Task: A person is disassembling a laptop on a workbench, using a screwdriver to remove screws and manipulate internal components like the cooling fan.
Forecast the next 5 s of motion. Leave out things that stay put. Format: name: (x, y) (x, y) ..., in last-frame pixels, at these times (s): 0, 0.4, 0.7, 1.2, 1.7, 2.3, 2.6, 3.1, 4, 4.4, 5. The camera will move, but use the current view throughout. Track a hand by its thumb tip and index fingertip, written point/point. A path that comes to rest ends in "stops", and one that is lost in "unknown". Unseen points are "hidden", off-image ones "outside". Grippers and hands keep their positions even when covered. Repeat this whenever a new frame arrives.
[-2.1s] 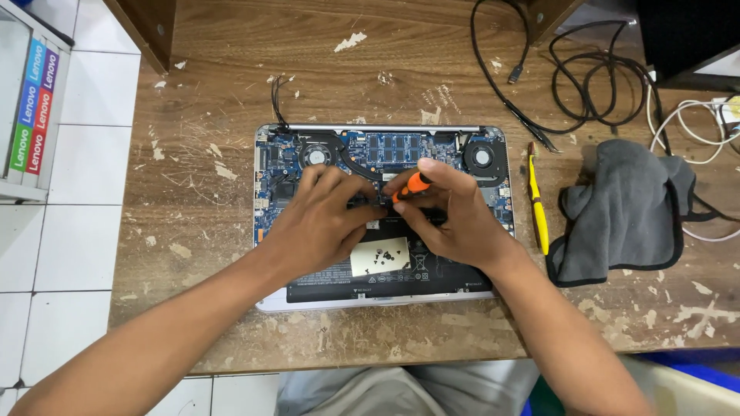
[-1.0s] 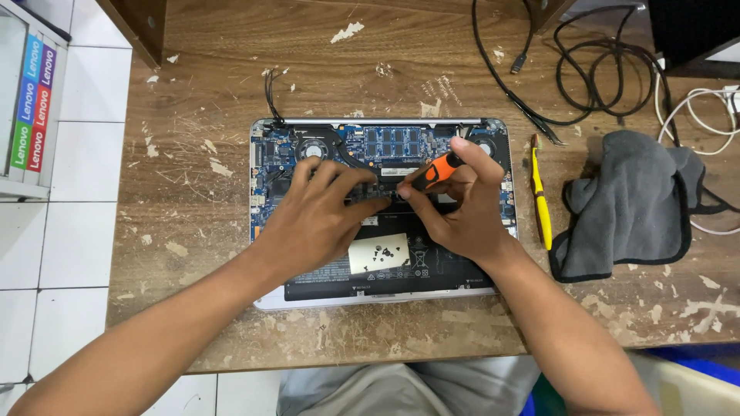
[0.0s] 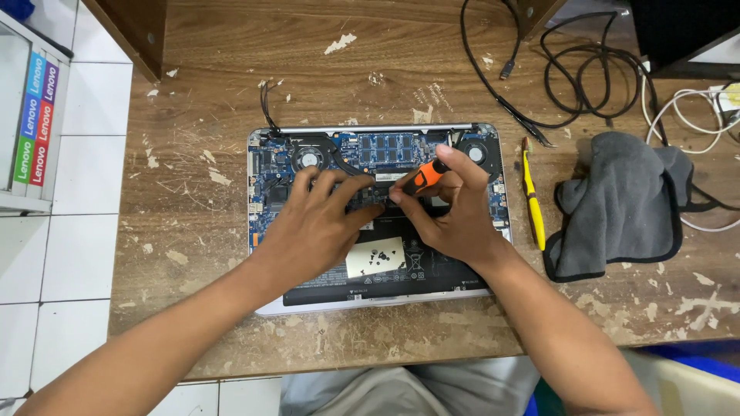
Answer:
orange and black screwdriver: (424, 176) (424, 174) (425, 173) (422, 174) (416, 176) (402, 189) (400, 185) (407, 179) (429, 173) (429, 174) (436, 175)
left hand: (353, 223)/(373, 217) (354, 221)/(374, 213) (355, 224)/(372, 218) (359, 225)/(362, 228) (360, 225)/(369, 225) (360, 226)/(376, 220) (359, 225)/(373, 221) (355, 220)/(369, 215) (354, 226)/(371, 220) (366, 254)/(382, 223) (382, 299)/(388, 225)
right hand: (397, 198)/(440, 147) (395, 196)/(438, 144) (397, 195)/(442, 144) (396, 196)/(437, 144) (392, 199)/(426, 147) (395, 205)/(407, 163) (387, 204)/(404, 164) (392, 200)/(413, 149) (406, 196)/(444, 142) (404, 197)/(445, 144) (410, 199)/(458, 140)

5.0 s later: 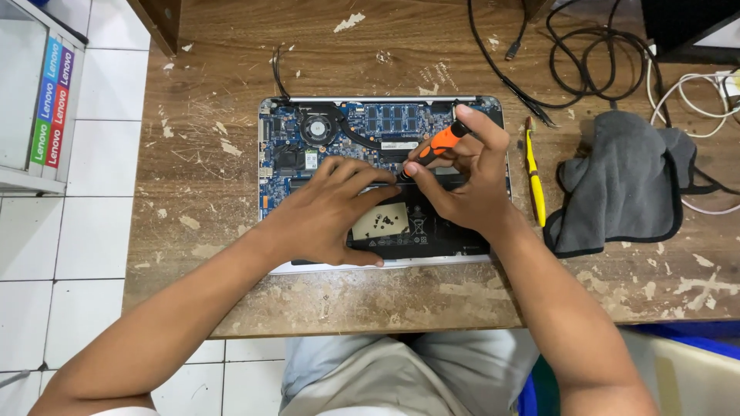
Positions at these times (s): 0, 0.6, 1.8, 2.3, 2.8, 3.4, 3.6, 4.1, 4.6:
opened laptop with exposed motherboard: (385, 181) (377, 152) stops
left hand: (385, 265)/(392, 195) (380, 221)/(377, 168) (356, 200)/(382, 194) (388, 204)/(381, 182) (388, 205)/(381, 192) (386, 201)/(376, 196) stops
right hand: (414, 168)/(462, 107) (421, 164)/(479, 101) (407, 170)/(446, 108) (417, 159)/(473, 94) (413, 161)/(468, 98) (411, 169)/(466, 104) (408, 172)/(467, 109) (409, 172)/(470, 109) (411, 168)/(473, 107)

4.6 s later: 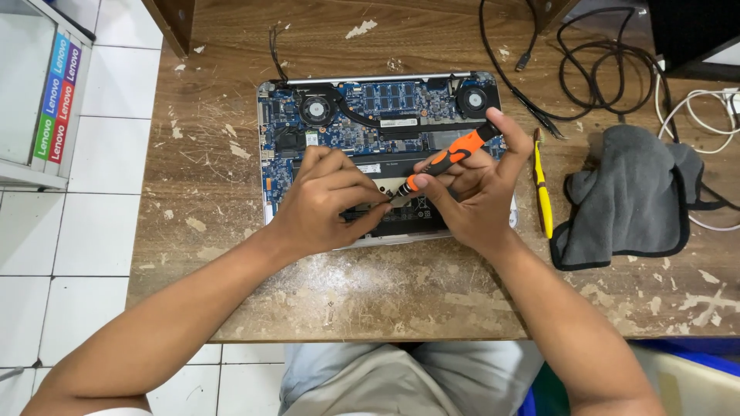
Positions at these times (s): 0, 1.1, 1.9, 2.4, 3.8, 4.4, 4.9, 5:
orange and black screwdriver: (450, 156) (452, 157) (458, 155) (456, 155) (437, 166) (375, 191) (360, 194) (356, 196)
opened laptop with exposed motherboard: (385, 158) (385, 158) (385, 158) (385, 158) (424, 159) stops
left hand: (392, 208)/(382, 201) (391, 201)/(378, 199) (380, 248)/(383, 157) (385, 249)/(385, 156) (331, 167)/(347, 135) (329, 204)/(337, 159) stops
right hand: (420, 178)/(485, 119) (418, 182)/(489, 122) (424, 177)/(494, 117) (422, 177)/(489, 117) (411, 184)/(466, 135) (361, 212)/(393, 153) (349, 213)/(372, 163) (348, 214)/(367, 167)

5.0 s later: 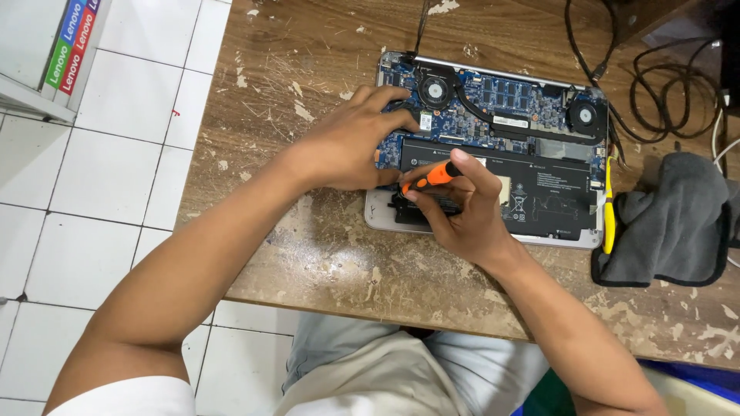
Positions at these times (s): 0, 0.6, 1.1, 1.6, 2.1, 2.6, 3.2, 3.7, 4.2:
orange and black screwdriver: (432, 177) (416, 185) (413, 184) (419, 178) (415, 185) (416, 180) (423, 174) (422, 178) (414, 186)
right hand: (413, 194)/(457, 149) (409, 202)/(424, 161) (402, 198)/(415, 160) (407, 199)/(424, 154) (403, 199)/(420, 160) (411, 197)/(419, 157) (410, 197)/(435, 146) (409, 195)/(432, 158) (403, 201)/(416, 168)

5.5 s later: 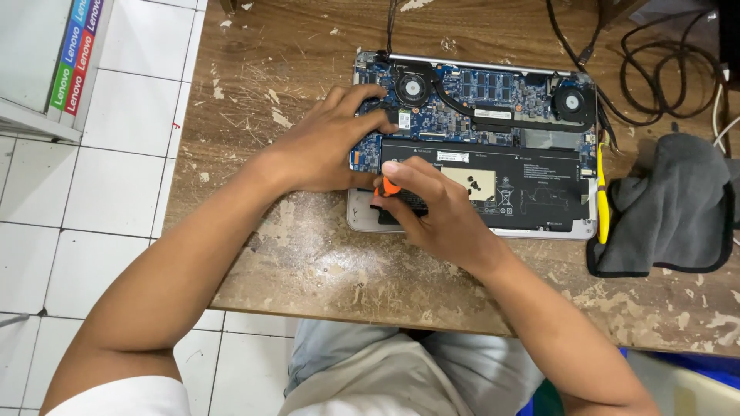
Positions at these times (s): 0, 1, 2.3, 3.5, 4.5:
orange and black screwdriver: (388, 185) (416, 164) (532, 111) (538, 120) (520, 121)
left hand: (371, 187)/(384, 138) (359, 207)/(380, 142) (465, 172)/(455, 160) (452, 206)/(467, 180) (470, 193)/(471, 170)
right hand: (380, 202)/(384, 164) (407, 184)/(444, 120) (499, 125)/(567, 57) (508, 134)/(550, 67) (497, 135)/(535, 70)

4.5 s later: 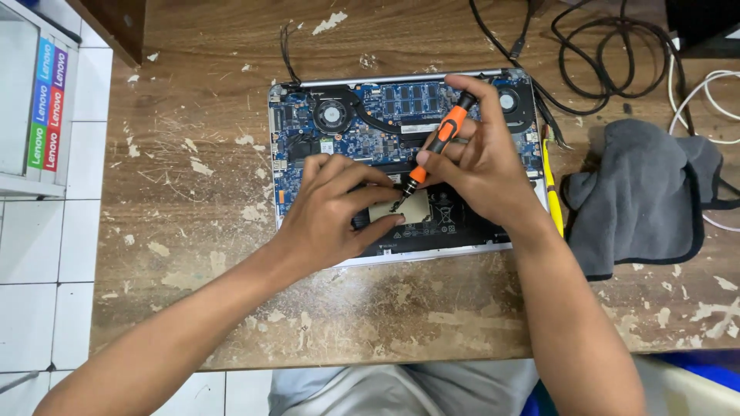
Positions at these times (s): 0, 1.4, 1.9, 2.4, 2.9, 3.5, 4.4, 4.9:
orange and black screwdriver: (442, 139) (439, 139) (433, 146) (434, 149) (432, 154) (429, 155) (384, 187) (335, 213)
left hand: (402, 221)/(399, 197) (387, 206)/(375, 205) (365, 193)/(361, 192) (355, 185)/(349, 191) (354, 182)/(348, 186) (357, 187)/(351, 184) (307, 222)/(297, 216) (300, 228)/(295, 211)
right hand: (419, 157)/(448, 83) (414, 155)/(449, 97) (415, 154)/(462, 116) (411, 157)/(463, 124) (407, 160)/(458, 133) (403, 165)/(449, 133) (364, 204)/(410, 134) (327, 227)/(347, 162)

